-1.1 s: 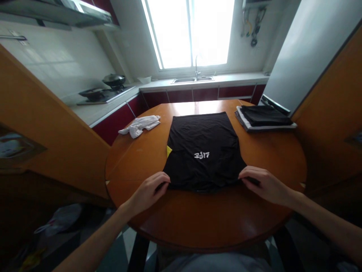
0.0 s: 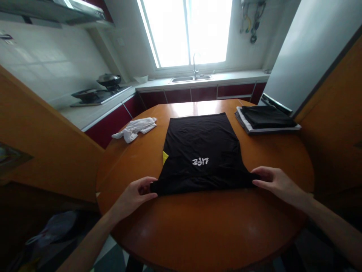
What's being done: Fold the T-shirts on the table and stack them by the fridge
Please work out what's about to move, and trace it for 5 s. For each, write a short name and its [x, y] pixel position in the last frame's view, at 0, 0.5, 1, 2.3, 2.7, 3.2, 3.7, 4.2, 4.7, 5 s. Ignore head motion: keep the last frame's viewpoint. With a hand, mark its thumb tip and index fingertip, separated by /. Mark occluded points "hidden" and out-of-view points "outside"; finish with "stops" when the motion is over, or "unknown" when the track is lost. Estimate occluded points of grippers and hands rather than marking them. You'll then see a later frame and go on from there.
black printed T-shirt: [202, 154] [202, 159] [203, 176] [201, 153] stops
left hand: [157, 193]/[157, 182] [156, 204]/[157, 202] [149, 219]/[142, 218] [158, 179]/[156, 182] [162, 184]/[158, 185] [155, 176]/[155, 178] [197, 164]/[197, 152] [197, 163]/[195, 149] [183, 158]/[181, 149] [176, 152]/[174, 144]
right hand: [252, 182]/[250, 176] [257, 192]/[256, 190] [263, 201]/[262, 201] [246, 163]/[249, 169] [245, 173]/[247, 177] [249, 167]/[249, 170] [202, 162]/[203, 150] [220, 153]/[224, 143] [226, 150]/[231, 141] [230, 147]/[230, 138]

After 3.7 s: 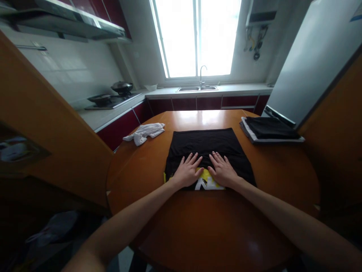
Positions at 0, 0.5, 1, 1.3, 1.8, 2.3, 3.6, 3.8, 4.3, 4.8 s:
left hand: [203, 169]/[203, 157] [204, 168]/[202, 155] [190, 163]/[188, 154] [183, 156]/[182, 148] [174, 157]/[171, 159] [171, 152]/[169, 153] [207, 161]/[209, 151] [208, 162]/[209, 152] [182, 175]/[185, 163] [175, 196]/[182, 179]
right hand: [208, 167]/[209, 156] [226, 160]/[230, 151] [232, 158]/[237, 148] [235, 154]/[236, 146] [242, 155]/[242, 156] [245, 149]/[244, 150] [210, 160]/[209, 150] [211, 162]/[211, 151] [233, 162]/[228, 154] [244, 182]/[237, 167]

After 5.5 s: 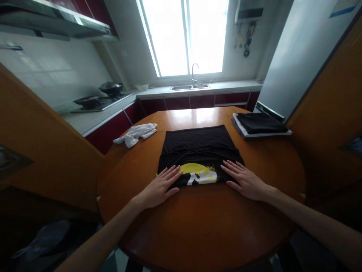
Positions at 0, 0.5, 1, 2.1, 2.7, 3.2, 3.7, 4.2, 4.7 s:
black printed T-shirt: [199, 156] [199, 155] [199, 156] [199, 171] [199, 162] stops
left hand: [178, 189]/[183, 172] [161, 187]/[170, 177] [159, 189]/[169, 183] [144, 174]/[148, 174] [168, 151]/[166, 153] [168, 149]/[166, 151] [189, 155]/[189, 146] [197, 163]/[197, 154] [198, 160]/[196, 150]
right hand: [227, 182]/[221, 166] [239, 180]/[230, 169] [244, 175]/[234, 175] [250, 160]/[247, 160] [223, 143]/[222, 144] [222, 142]/[222, 142] [203, 153]/[202, 145] [198, 163]/[197, 153] [210, 150]/[212, 142]

